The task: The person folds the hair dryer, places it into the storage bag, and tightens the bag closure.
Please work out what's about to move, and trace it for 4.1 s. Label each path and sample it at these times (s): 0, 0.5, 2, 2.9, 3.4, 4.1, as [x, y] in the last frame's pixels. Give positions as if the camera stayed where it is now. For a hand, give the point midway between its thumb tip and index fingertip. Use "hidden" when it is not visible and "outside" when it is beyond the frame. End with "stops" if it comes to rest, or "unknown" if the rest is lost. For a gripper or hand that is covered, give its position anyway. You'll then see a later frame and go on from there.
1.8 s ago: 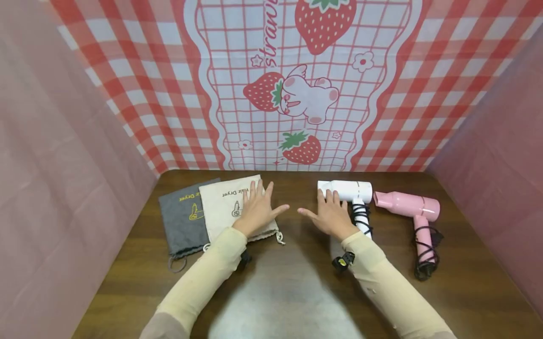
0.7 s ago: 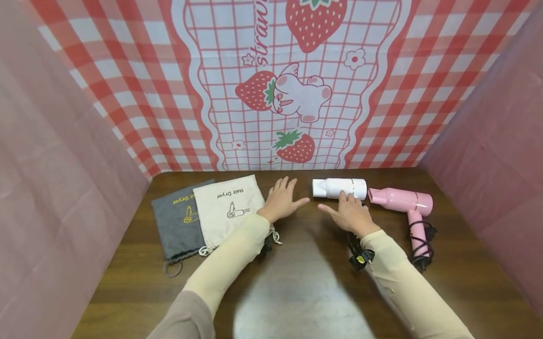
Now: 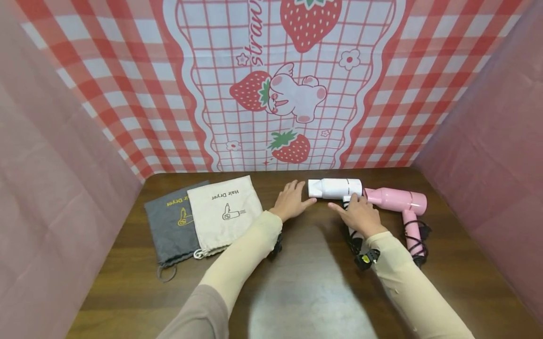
white hair dryer with black cord: [341, 188] [341, 188] [330, 197] [319, 191] [305, 189] [282, 197]
right hand: [347, 199] [352, 207] [350, 223] [343, 215] [331, 213] [311, 219]

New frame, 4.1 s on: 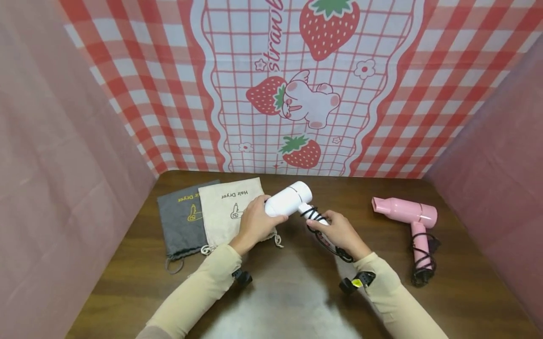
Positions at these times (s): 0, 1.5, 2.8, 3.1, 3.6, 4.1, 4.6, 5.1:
white hair dryer with black cord: [291, 200] [273, 220] [275, 215] [275, 215] [273, 215] [279, 218] [286, 223] [288, 223]
left hand: [285, 207] [281, 205] [280, 204] [280, 203] [278, 202] [279, 196] [282, 199] [284, 199]
right hand: [318, 223] [303, 237] [306, 238] [305, 237] [304, 237] [303, 227] [304, 224] [307, 224]

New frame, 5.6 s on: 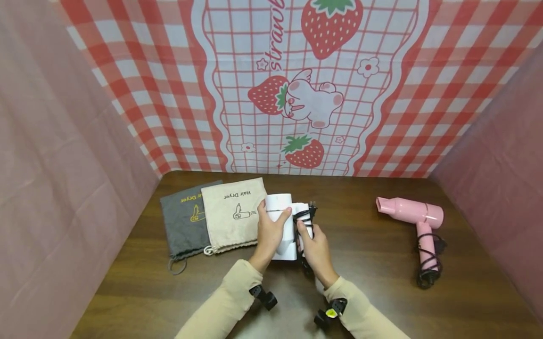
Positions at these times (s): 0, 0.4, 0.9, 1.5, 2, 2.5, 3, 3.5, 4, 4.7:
left hand: [283, 202] [278, 200] [282, 203] [282, 206] [281, 208] [279, 211] [270, 208] [257, 227] [254, 238] [253, 237]
right hand: [305, 226] [301, 224] [305, 225] [306, 226] [307, 227] [307, 227] [310, 228] [314, 230] stops

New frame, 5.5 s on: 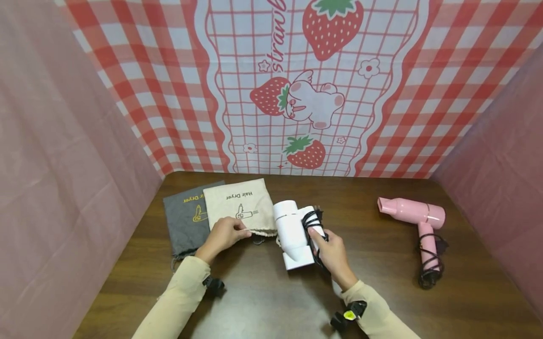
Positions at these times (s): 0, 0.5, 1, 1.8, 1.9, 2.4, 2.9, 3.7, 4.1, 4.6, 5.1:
white hair dryer with black cord: [294, 232] [295, 233] [290, 236] [286, 247] [286, 248] [284, 251] [281, 254] [287, 249] [289, 251] stops
beige drawstring bag: [240, 210] [242, 210] [243, 206] [246, 203] [245, 203] [248, 205] [256, 204] [269, 206] stops
left hand: [254, 233] [255, 225] [263, 214] [281, 208] [282, 209] [294, 209] [301, 211] [281, 221] [284, 230] [283, 225] [289, 222]
right hand: [315, 231] [315, 233] [312, 235] [305, 242] [304, 242] [301, 245] [297, 245] [303, 242] [306, 241] [312, 249] [311, 248]

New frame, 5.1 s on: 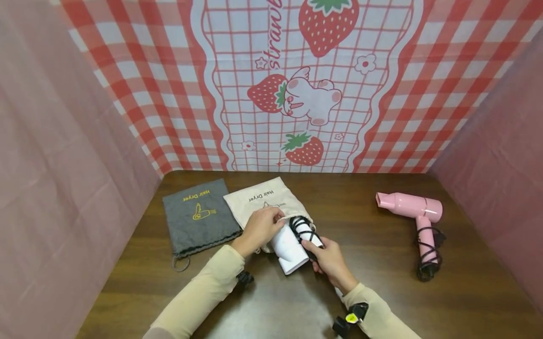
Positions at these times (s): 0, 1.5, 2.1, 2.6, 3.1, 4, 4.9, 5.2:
beige drawstring bag: [267, 205] [277, 208] [276, 209] [275, 209] [275, 210] [272, 209] [278, 211] [278, 210]
left hand: [288, 219] [301, 225] [301, 225] [300, 227] [299, 229] [294, 229] [267, 234] [261, 239]
right hand: [310, 243] [291, 222] [300, 234] [311, 239] [315, 229] [311, 226] [327, 223] [324, 224]

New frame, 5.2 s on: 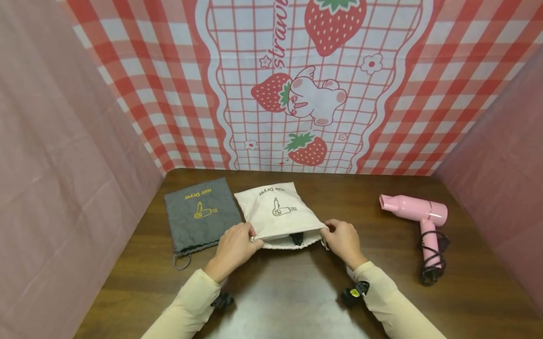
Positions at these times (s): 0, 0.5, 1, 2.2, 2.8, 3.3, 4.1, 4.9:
white hair dryer with black cord: hidden [283, 236] [292, 233] [294, 236] [294, 239] [294, 239] hidden hidden
beige drawstring bag: [280, 211] [278, 212] [286, 211] [290, 213] stops
left hand: [262, 239] [261, 233] [272, 229] [275, 228] [274, 222] [271, 225] [237, 245] [241, 218]
right hand: [327, 225] [320, 222] [332, 217] [326, 228] [335, 254] [333, 248] [374, 204] [370, 205]

